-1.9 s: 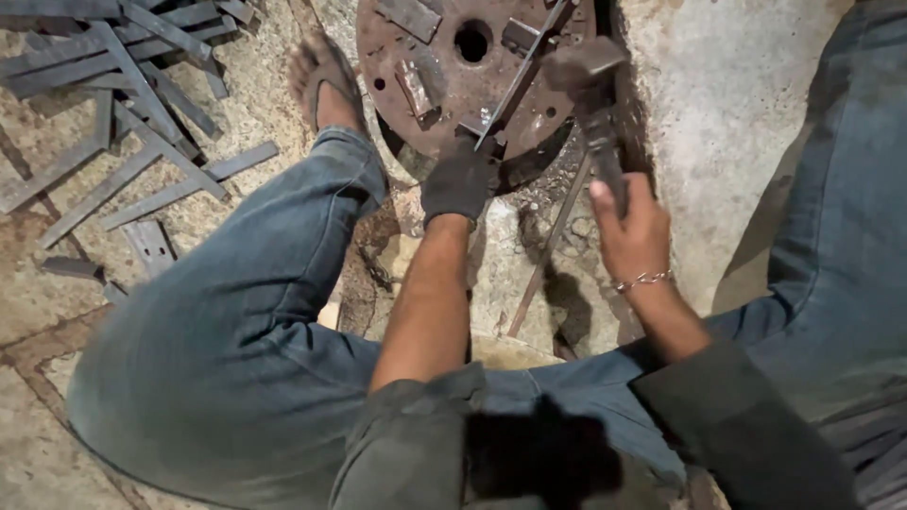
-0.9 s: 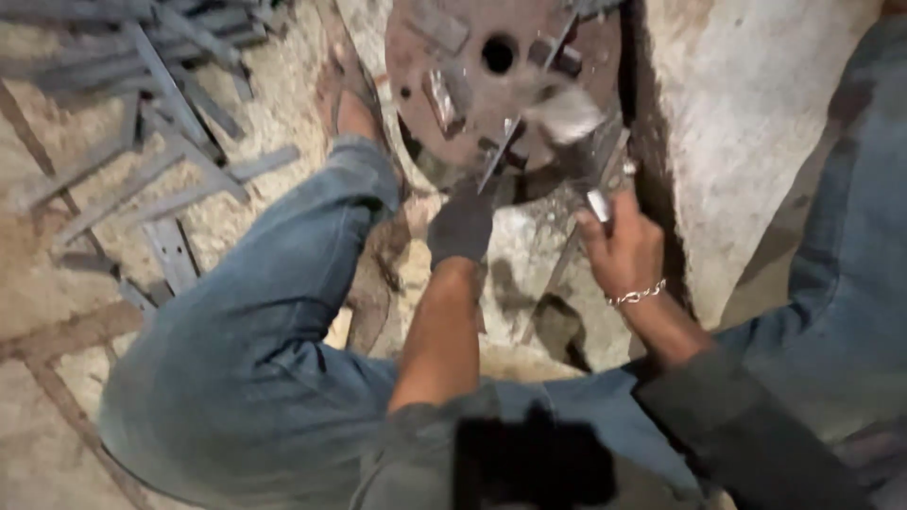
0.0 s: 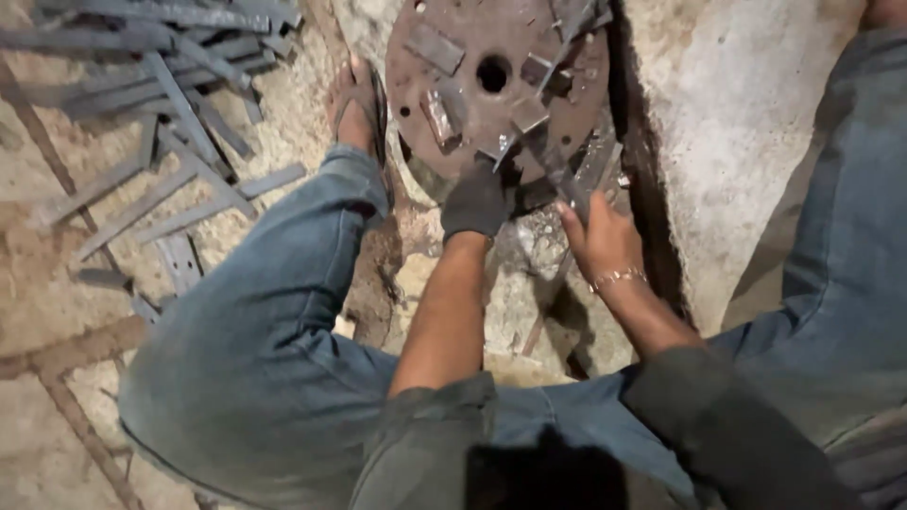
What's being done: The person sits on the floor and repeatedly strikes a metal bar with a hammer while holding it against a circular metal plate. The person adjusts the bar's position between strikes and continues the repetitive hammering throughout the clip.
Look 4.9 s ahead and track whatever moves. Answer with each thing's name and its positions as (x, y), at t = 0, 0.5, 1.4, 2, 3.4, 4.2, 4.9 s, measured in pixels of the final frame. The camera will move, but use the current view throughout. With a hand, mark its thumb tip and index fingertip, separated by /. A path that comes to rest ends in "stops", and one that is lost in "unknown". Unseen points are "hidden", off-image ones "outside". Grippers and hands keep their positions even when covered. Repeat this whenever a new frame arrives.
steel hammer: (553, 156) (572, 153) (555, 167) (526, 183) (571, 110) (652, 117) (738, 148)
long blue-grey flat metal bar: (544, 82) (530, 98) (536, 93) (530, 103) (502, 114) (513, 122) (508, 65)
left hand: (504, 168)/(489, 169) (493, 185)/(481, 191) (500, 172)/(490, 171) (493, 192)/(479, 192) (462, 221)/(449, 226) (466, 220)/(448, 229) (510, 198)/(509, 189)
right hand: (562, 207)/(587, 208) (576, 211)/(596, 221) (566, 212)/(594, 214) (547, 233)/(576, 231) (567, 165)/(589, 181) (618, 174)/(632, 164) (698, 200)/(726, 206)

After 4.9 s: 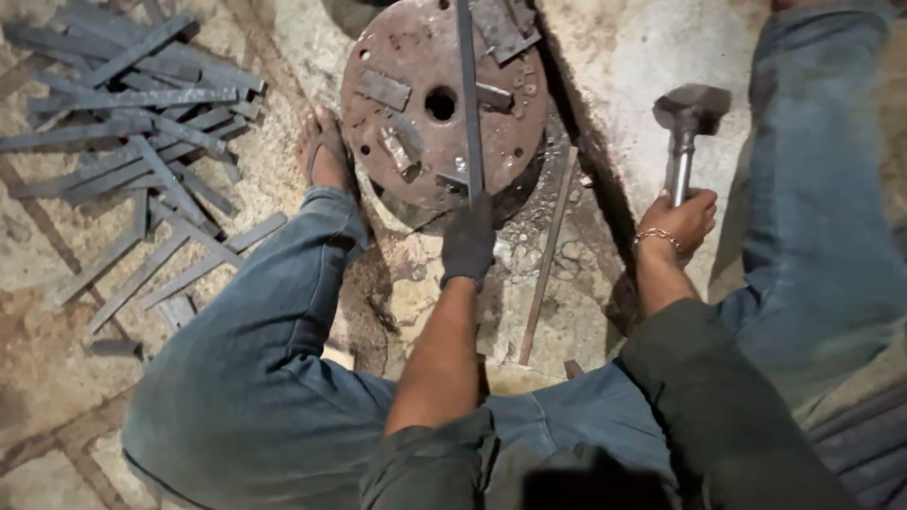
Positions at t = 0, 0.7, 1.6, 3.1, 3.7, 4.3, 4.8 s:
steel hammer: (685, 139) (726, 144) stops
long blue-grey flat metal bar: (469, 92) (710, 128) (693, 182) (665, 171) (660, 181) (666, 173) (670, 185)
thin rusty brown metal strip: (548, 255) (548, 255) (575, 231) (626, 187) stops
left hand: (488, 211)/(487, 204) (640, 213)/(650, 266) (596, 233)/(575, 223) (639, 155)/(640, 158) (638, 155)/(637, 164) (630, 158)/(632, 162) (640, 150)/(643, 153)
right hand: (664, 193)/(691, 195) (733, 116)/(696, 111) (697, 183)/(694, 181) (666, 176)/(662, 186) (663, 176)/(660, 188) (665, 173)/(662, 184) (686, 177)/(674, 160)

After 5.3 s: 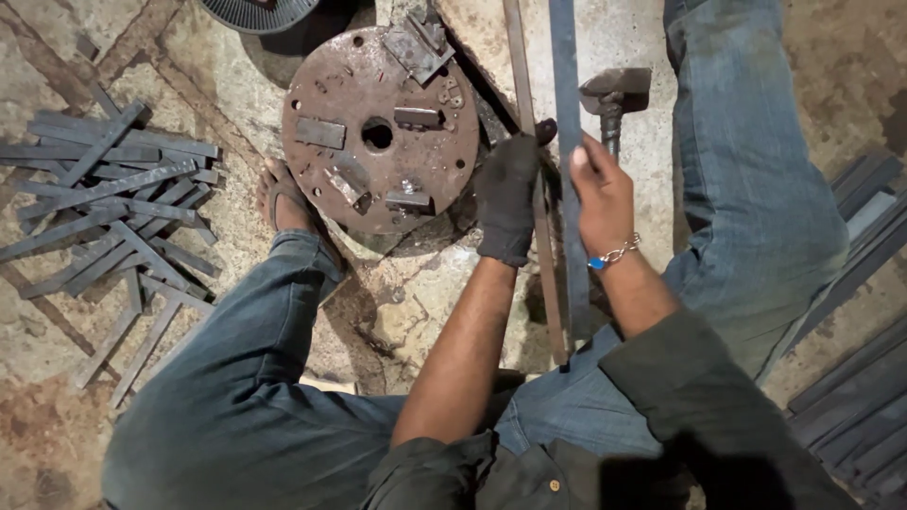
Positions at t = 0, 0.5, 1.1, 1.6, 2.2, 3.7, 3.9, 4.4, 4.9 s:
long blue-grey flat metal bar: (570, 156) (557, 163) (554, 168) (553, 170) (554, 171) (553, 169) (552, 174) (533, 174) (450, 136)
thin rusty brown metal strip: (536, 177) (540, 181) (538, 187) (537, 188) (537, 189) (505, 197) (497, 218) (496, 237) (470, 254)
left hand: (526, 147)/(532, 142) (528, 146)/(539, 150) (522, 147)/(527, 142) (522, 150)/(525, 141) (523, 149)/(527, 141) (517, 178)/(513, 185) (512, 220)/(499, 228) (511, 252)/(499, 252) (452, 218)/(447, 227)
right hand: (573, 154)/(570, 131) (558, 160)/(563, 135) (557, 159)/(558, 135) (556, 160)/(556, 136) (559, 161)/(559, 137) (555, 159)/(558, 137) (551, 161)/(556, 141) (532, 181)/(540, 165) (445, 136)/(464, 125)

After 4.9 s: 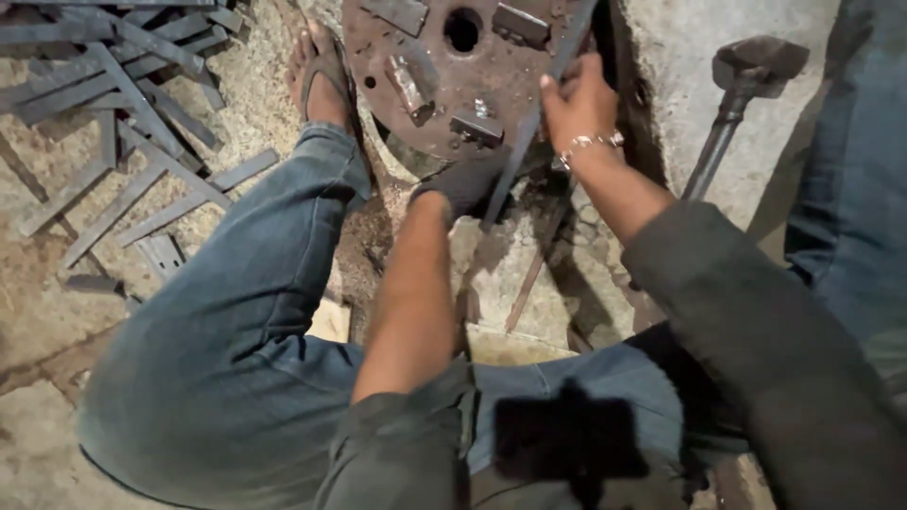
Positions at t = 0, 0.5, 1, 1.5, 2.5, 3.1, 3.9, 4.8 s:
steel hammer: (733, 108) (727, 109) (693, 120) (551, 149) (531, 148) (536, 141) (548, 147) (564, 107)
long blue-grey flat metal bar: (550, 82) (514, 80) (513, 67) (523, 80) (501, 110) (509, 76) (515, 87) (507, 115)
left hand: (521, 180)/(507, 186) (491, 160)/(484, 163) (494, 146)/(480, 160) (493, 161)/(484, 177) (468, 210)/(458, 228) (491, 160)/(485, 160) (480, 187)/(469, 192) (464, 214)/(454, 238)
right hand: (544, 80)/(570, 73) (646, 122)/(689, 87) (669, 164)/(691, 167) (555, 194)/(581, 188) (536, 192)/(569, 193) (543, 197)/(569, 192) (552, 193)/(583, 190) (557, 161)/(587, 157)

